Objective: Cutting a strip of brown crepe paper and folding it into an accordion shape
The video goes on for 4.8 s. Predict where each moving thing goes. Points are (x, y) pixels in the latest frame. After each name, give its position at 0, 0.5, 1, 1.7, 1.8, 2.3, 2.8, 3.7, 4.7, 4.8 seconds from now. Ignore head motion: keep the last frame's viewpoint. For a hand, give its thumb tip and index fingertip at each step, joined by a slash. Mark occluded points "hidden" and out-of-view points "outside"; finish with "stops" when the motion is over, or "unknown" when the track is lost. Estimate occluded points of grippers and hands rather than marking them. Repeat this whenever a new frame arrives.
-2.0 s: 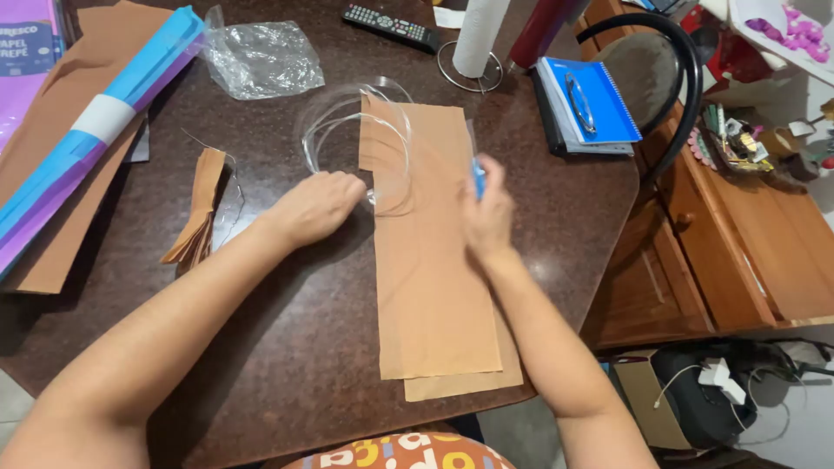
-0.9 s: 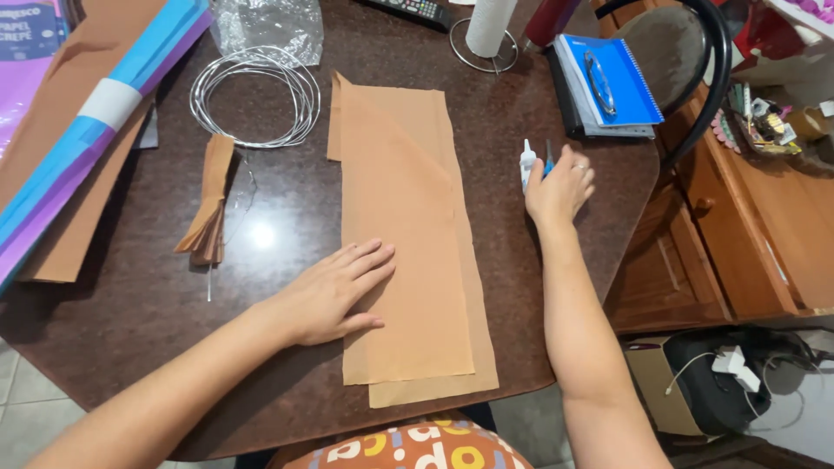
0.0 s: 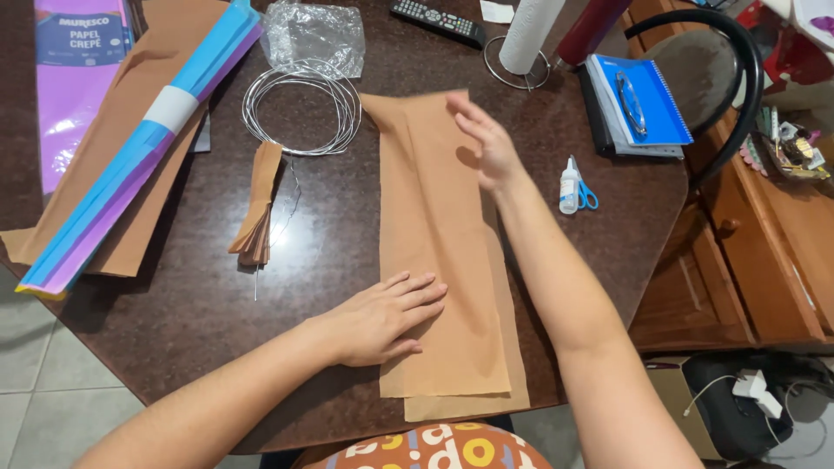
brown crepe paper strip: (443, 250) (442, 244) (436, 225) (442, 226) (445, 225) (439, 227) (443, 238) (368, 272) stops
blue-handled scissors: (582, 189) (582, 189) (582, 189) (582, 189) (582, 189) (582, 189) (582, 189) (588, 191) (437, 359) (429, 348)
left hand: (420, 350)/(442, 307) (419, 349)/(441, 306) (412, 328)/(419, 316) (417, 353)/(415, 330) (411, 339)/(412, 327) (398, 319)/(412, 309) (387, 358)/(406, 345) (260, 340)/(266, 267) (385, 320)/(371, 324) (384, 319)/(370, 324)
right hand: (459, 115)/(456, 96) (477, 134)/(500, 102) (500, 291)/(495, 269) (470, 361)/(475, 289) (468, 359)/(476, 288) (442, 349)/(455, 298) (483, 296)/(478, 289) (600, 210)/(603, 205) (446, 359)/(439, 409) (433, 348)/(425, 394)

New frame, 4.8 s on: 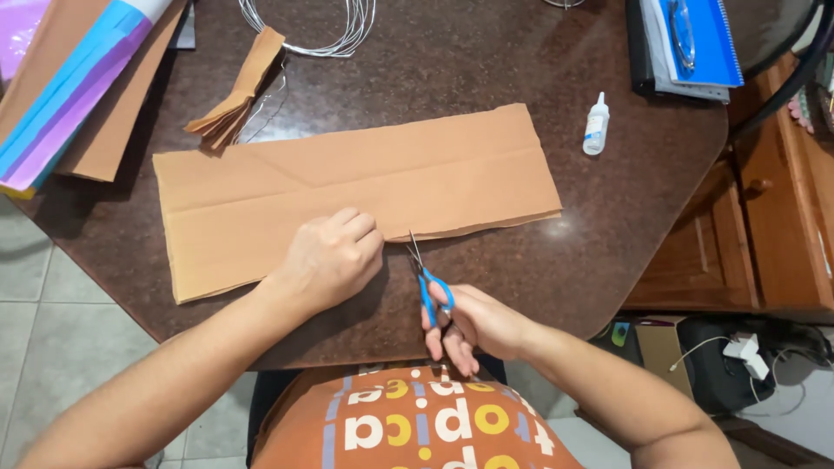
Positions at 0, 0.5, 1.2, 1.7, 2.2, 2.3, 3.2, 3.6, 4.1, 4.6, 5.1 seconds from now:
brown crepe paper strip: (360, 195) (354, 195) (353, 198) (354, 208) (352, 214) (352, 212) (351, 216) (348, 217) (353, 247) stops
blue-handled scissors: (427, 280) (415, 271) (410, 269) (410, 263) (407, 258) (408, 258) (401, 240) (397, 236) (404, 251) (403, 246) (395, 242)
left hand: (381, 247)/(366, 251) (384, 249)/(379, 251) (384, 253)/(382, 252) (390, 263)/(389, 258) (390, 266)/(391, 258) (390, 267)/(391, 259) (394, 275)/(392, 268) (400, 278)/(395, 273) (341, 197)/(348, 168) (358, 216)/(383, 183) (351, 208)/(374, 174)
right hand: (432, 281)/(420, 327) (416, 278)/(411, 314) (410, 285)/(412, 313) (411, 276)/(412, 305) (409, 271)/(412, 298) (410, 274)/(414, 299) (403, 254)/(406, 279) (403, 252)/(411, 272) (412, 268)/(420, 289) (414, 266)/(419, 286) (406, 263)/(411, 284)

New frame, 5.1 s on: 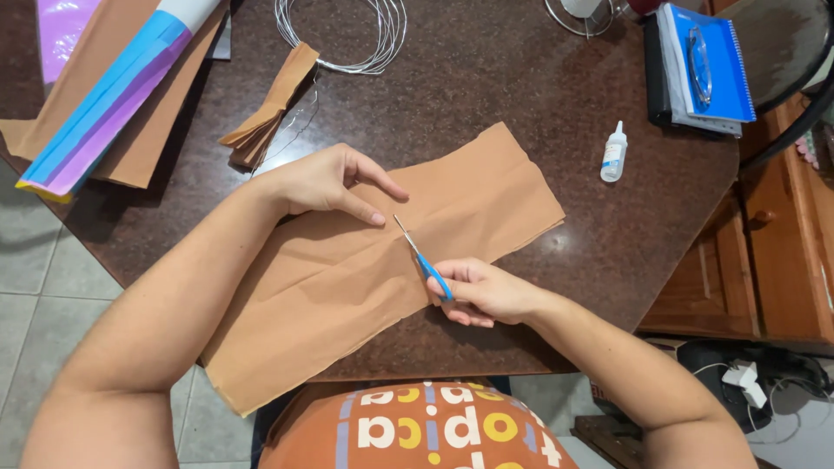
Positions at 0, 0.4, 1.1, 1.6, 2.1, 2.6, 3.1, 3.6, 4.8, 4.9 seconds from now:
brown crepe paper strip: (380, 258) (379, 255) (378, 258) (377, 259) (377, 259) (380, 259) (395, 239) (424, 244) (435, 241) (438, 241)
blue-handled scissors: (424, 261) (419, 253) (412, 245) (408, 242) (401, 233) (399, 231) (584, 225) (600, 226) stops
left hand: (381, 225)/(404, 192) (379, 222)/(404, 186) (381, 228)/(406, 192) (380, 231)/(408, 195) (381, 233)/(411, 191) (381, 237)/(411, 193) (409, 184)/(409, 144) (470, 116)/(471, 117) (398, 336)/(405, 330) (389, 337)/(394, 336)
right hand: (430, 281)/(433, 301) (425, 270)/(427, 293) (415, 261)/(420, 282) (413, 262)/(419, 282) (405, 248)/(409, 271) (402, 250)/(406, 267) (589, 246)/(601, 241) (483, 191)/(524, 142) (481, 310)/(473, 306) (483, 314)/(474, 310)

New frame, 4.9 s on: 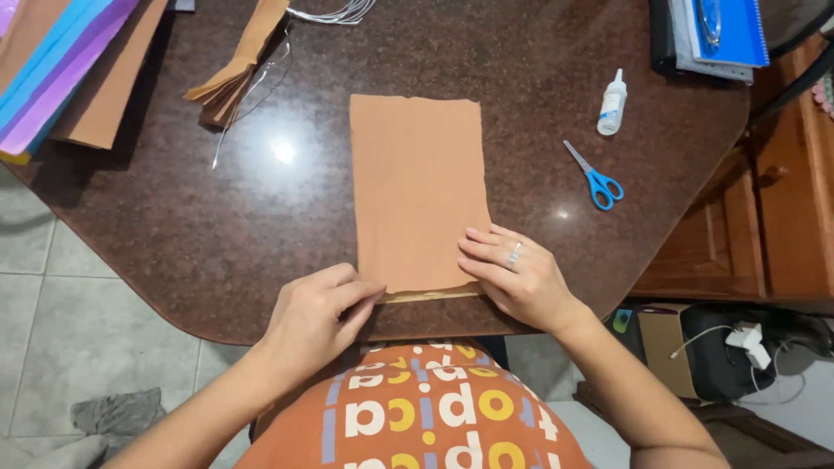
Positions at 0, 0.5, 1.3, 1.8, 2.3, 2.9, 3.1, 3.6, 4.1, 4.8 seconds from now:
brown crepe paper strip: (421, 195) (410, 212) (420, 232) (424, 238) (425, 168) (470, 84) (468, 74) (437, 113) (427, 126) (429, 124)
left hand: (373, 296)/(378, 295) (395, 324)/(403, 284) (392, 342)/(397, 311) (395, 331)/(399, 284) (409, 175)/(343, 87) (433, 100)/(422, 81) (428, 107)/(418, 91) (406, 116)/(398, 108) (415, 224)/(420, 202) (421, 215)/(421, 190)
right hand: (469, 270)/(459, 266) (470, 276)/(460, 274) (469, 330)/(477, 262) (486, 211)/(476, 205) (460, 158)/(469, 150) (471, 113)/(489, 115) (454, 107)/(469, 100) (467, 106)/(480, 97) (474, 111)/(483, 97) (443, 201)/(443, 193)

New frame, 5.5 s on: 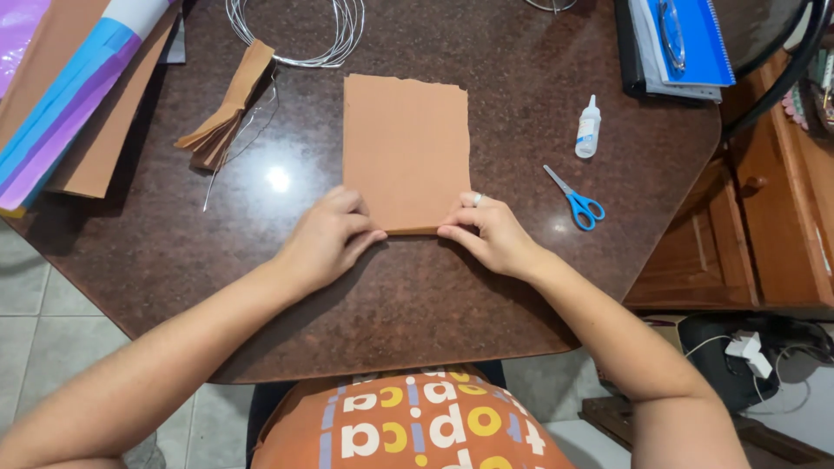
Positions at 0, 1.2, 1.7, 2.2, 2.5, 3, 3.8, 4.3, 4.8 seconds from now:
brown crepe paper strip: (407, 156) (403, 156) (403, 156) (399, 158) (398, 159) (397, 161) (398, 157) (398, 155) (377, 158)
left hand: (384, 234)/(368, 237) (374, 234)/(367, 226) (355, 233)/(354, 223) (430, 310)/(423, 229) (420, 303)/(420, 231) (355, 283)/(346, 229) (385, 240)/(385, 227) (380, 243)/(376, 235) (350, 252)/(339, 244)
right hand: (440, 230)/(442, 232) (439, 233)/(440, 222) (447, 232)/(446, 220) (448, 233)/(451, 225) (410, 292)/(416, 232) (449, 266)/(452, 231) (425, 242)/(432, 226) (418, 235)/(427, 232) (409, 236)/(419, 235)

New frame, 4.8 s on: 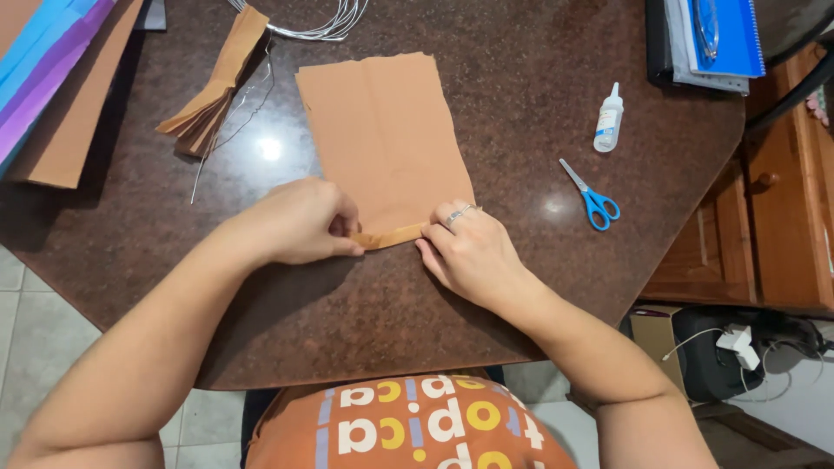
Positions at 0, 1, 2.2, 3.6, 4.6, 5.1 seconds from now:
brown crepe paper strip: (386, 151) (418, 98) (421, 150) (422, 149) (412, 159) (443, 110)
left hand: (354, 254)/(342, 244) (444, 215)/(450, 191) (398, 229)/(390, 228) (406, 216)/(419, 210) (385, 253)/(385, 250) (422, 240)/(427, 221)
right hand: (419, 238)/(429, 236) (464, 179)/(466, 181) (455, 229)/(455, 229) (451, 224)/(447, 216) (409, 250)/(411, 241) (463, 182)/(470, 181)

